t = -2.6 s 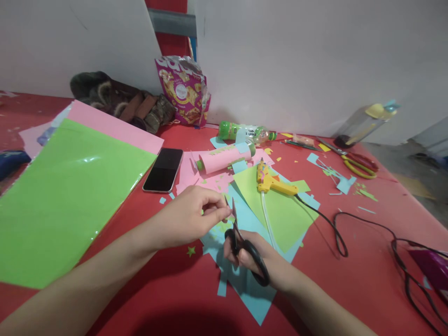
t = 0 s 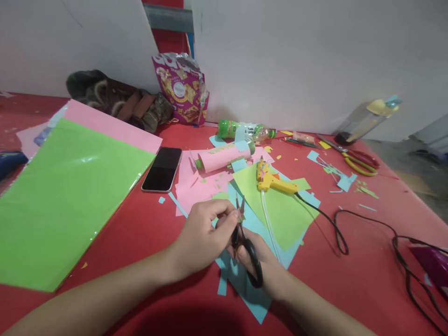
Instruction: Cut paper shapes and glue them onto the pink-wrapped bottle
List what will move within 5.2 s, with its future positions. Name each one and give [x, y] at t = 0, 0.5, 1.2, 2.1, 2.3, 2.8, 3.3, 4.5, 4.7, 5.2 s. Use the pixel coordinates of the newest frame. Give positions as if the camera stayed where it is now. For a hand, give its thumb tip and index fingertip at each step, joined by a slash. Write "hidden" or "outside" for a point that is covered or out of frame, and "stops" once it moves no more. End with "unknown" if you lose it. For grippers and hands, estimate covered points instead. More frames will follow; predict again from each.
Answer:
small green paper cutout: [240, 217] [241, 217] [240, 216] [230, 197] [232, 200] [235, 207] stops
left hand: [236, 211]/[233, 230] [236, 212]/[232, 231] [237, 209]/[231, 228] [226, 194]/[224, 208] [229, 200]/[226, 215] [231, 204]/[229, 221] [233, 204]/[231, 220] [230, 207]/[229, 223] stops
right hand: [238, 246]/[235, 253] [237, 248]/[234, 253] [236, 247]/[234, 254] [236, 249]/[226, 250] [233, 250]/[226, 253] [234, 248]/[231, 255] [236, 247]/[233, 255] stops

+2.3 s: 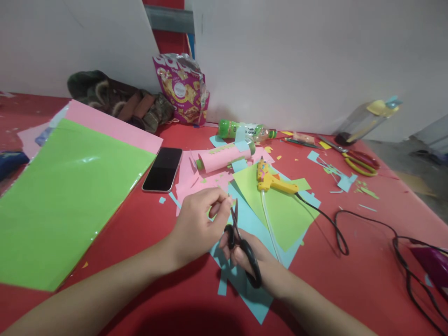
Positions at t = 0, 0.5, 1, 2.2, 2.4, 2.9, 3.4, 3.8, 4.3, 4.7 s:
black-handled scissors: [237, 237] [238, 236] [238, 237] [239, 238] [239, 238] [238, 236] [237, 235] [239, 233] [268, 218] [268, 215]
small green paper cutout: [232, 200] [235, 207] [235, 209] [236, 209] [236, 210] [235, 209] [234, 208] [236, 205] [244, 222] [244, 223]
left hand: [229, 200]/[226, 215] [231, 204]/[229, 221] [233, 204]/[231, 220] [231, 207]/[229, 223] [230, 206]/[229, 223] [230, 205]/[228, 222] [229, 204]/[226, 223] [230, 203]/[226, 220] [241, 218]/[236, 234] [242, 223]/[236, 239]
right hand: [233, 250]/[226, 253] [234, 248]/[231, 255] [236, 247]/[233, 255] [239, 249]/[232, 255] [240, 249]/[233, 256] [238, 251]/[234, 258] [236, 250]/[233, 258] [236, 241]/[229, 246] [242, 220]/[247, 228] [244, 220]/[249, 225]

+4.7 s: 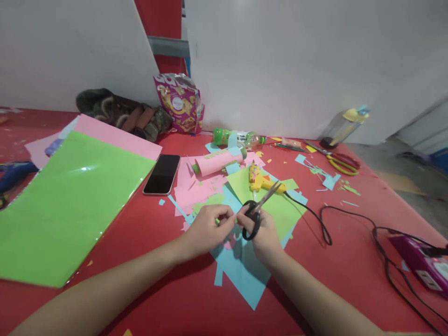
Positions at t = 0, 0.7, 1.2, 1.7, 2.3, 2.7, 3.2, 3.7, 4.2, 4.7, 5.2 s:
black-handled scissors: [256, 208] [258, 209] [255, 210] [233, 224] [231, 225] [232, 223] stops
small green paper cutout: [236, 217] [236, 214] [235, 215] [216, 189] [225, 204] [226, 203] [226, 204] [226, 202] [227, 206] stops
left hand: [234, 216]/[229, 231] [232, 212]/[232, 222] [235, 212]/[230, 224] [218, 189]/[208, 202] [223, 202]/[218, 214] [224, 201]/[218, 214] [225, 201]/[219, 215] [226, 199]/[219, 214] [226, 203]/[220, 217] stops
right hand: [236, 214]/[240, 219] [235, 215]/[242, 218] [234, 216]/[240, 221] [227, 233]/[224, 238] [227, 235]/[225, 242] [228, 234]/[226, 243] [225, 234]/[225, 241] [226, 233]/[225, 240] [231, 231]/[226, 242] [232, 228]/[225, 247] [230, 227]/[226, 243]

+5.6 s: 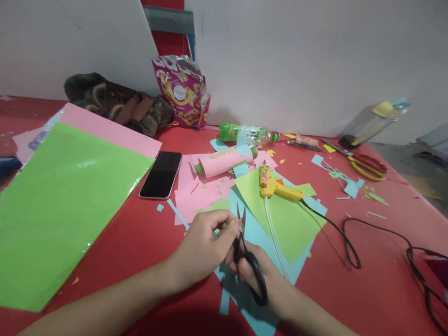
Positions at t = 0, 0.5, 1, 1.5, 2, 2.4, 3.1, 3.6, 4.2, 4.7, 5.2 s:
black-handled scissors: [243, 245] [242, 246] [243, 250] [244, 252] [245, 253] [243, 252] [265, 232] [270, 220] [259, 177] [271, 171] [240, 197]
small green paper cutout: [240, 224] [240, 225] [241, 228] [242, 230] [242, 231] [242, 230] [239, 224] [241, 225] [233, 190] [238, 174] [225, 163]
left hand: [240, 219]/[235, 241] [239, 222]/[233, 244] [238, 225]/[233, 247] [238, 227]/[232, 250] [238, 227]/[233, 251] [237, 228]/[234, 250] [236, 218]/[231, 241] [237, 223]/[234, 243] [231, 190]/[228, 205] [234, 171]/[230, 189] [221, 161]/[219, 178]
right hand: [238, 259]/[236, 270] [242, 261]/[237, 271] [236, 260]/[227, 267] [240, 262]/[227, 265] [236, 261]/[226, 266] [229, 261]/[227, 267] [248, 238]/[242, 245] [237, 229]/[246, 235] [228, 196]/[239, 201] [243, 185]/[251, 190] [225, 209]/[230, 213]

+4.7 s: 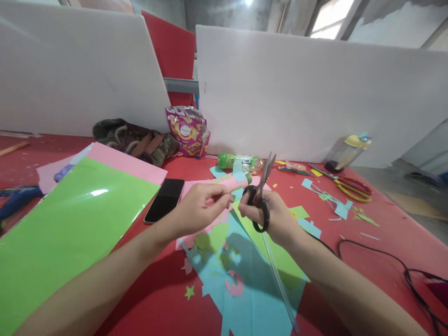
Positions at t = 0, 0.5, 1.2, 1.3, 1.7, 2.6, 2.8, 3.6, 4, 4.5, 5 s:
black-handled scissors: [258, 195] [234, 218] [232, 222] [232, 222] [231, 222] [232, 223] [232, 223] [231, 223] [231, 223] [231, 222] [253, 204]
small green paper cutout: [232, 198] [222, 190] [225, 198] [224, 199] [224, 199] [222, 197] [221, 198] [221, 198] [222, 200] [221, 200] [229, 210]
left hand: [229, 196]/[226, 211] [219, 188]/[217, 202] [223, 199]/[220, 214] [223, 198]/[220, 214] [222, 198]/[217, 215] [220, 198]/[212, 215] [219, 199]/[209, 215] [220, 199]/[211, 217] [220, 201]/[210, 218] [220, 199]/[211, 216] [229, 207]/[223, 225]
right hand: [236, 208]/[244, 212] [222, 227]/[227, 233] [224, 231]/[228, 239] [225, 231]/[229, 238] [226, 232]/[230, 240] [226, 230]/[230, 246] [227, 231]/[231, 248] [225, 233]/[233, 247] [225, 233]/[232, 248] [223, 233]/[229, 246] [230, 211]/[234, 219]

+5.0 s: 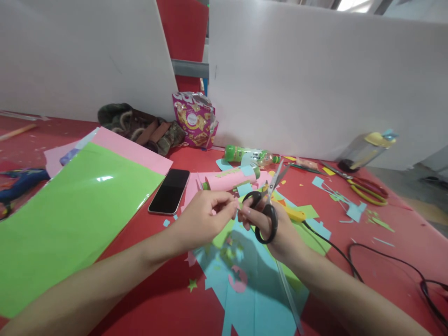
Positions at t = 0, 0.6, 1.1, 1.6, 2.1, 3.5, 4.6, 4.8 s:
black-handled scissors: [265, 202] [271, 201] [265, 199] [247, 211] [247, 219] [244, 220] stops
small green paper cutout: [239, 205] [244, 209] [241, 209] [225, 186] [231, 192] [232, 198] [235, 203] [235, 203]
left hand: [239, 203]/[232, 222] [246, 210]/[244, 227] [241, 208]/[237, 223] [227, 184]/[222, 199] [231, 193]/[227, 207] [233, 199]/[228, 216] [236, 202]/[235, 221] [236, 202]/[238, 222]
right hand: [240, 207]/[243, 216] [244, 210]/[248, 217] [240, 211]/[250, 217] [240, 221]/[245, 232] [242, 234]/[247, 240] [242, 233]/[245, 245] [244, 231]/[240, 243] [244, 231]/[241, 244]

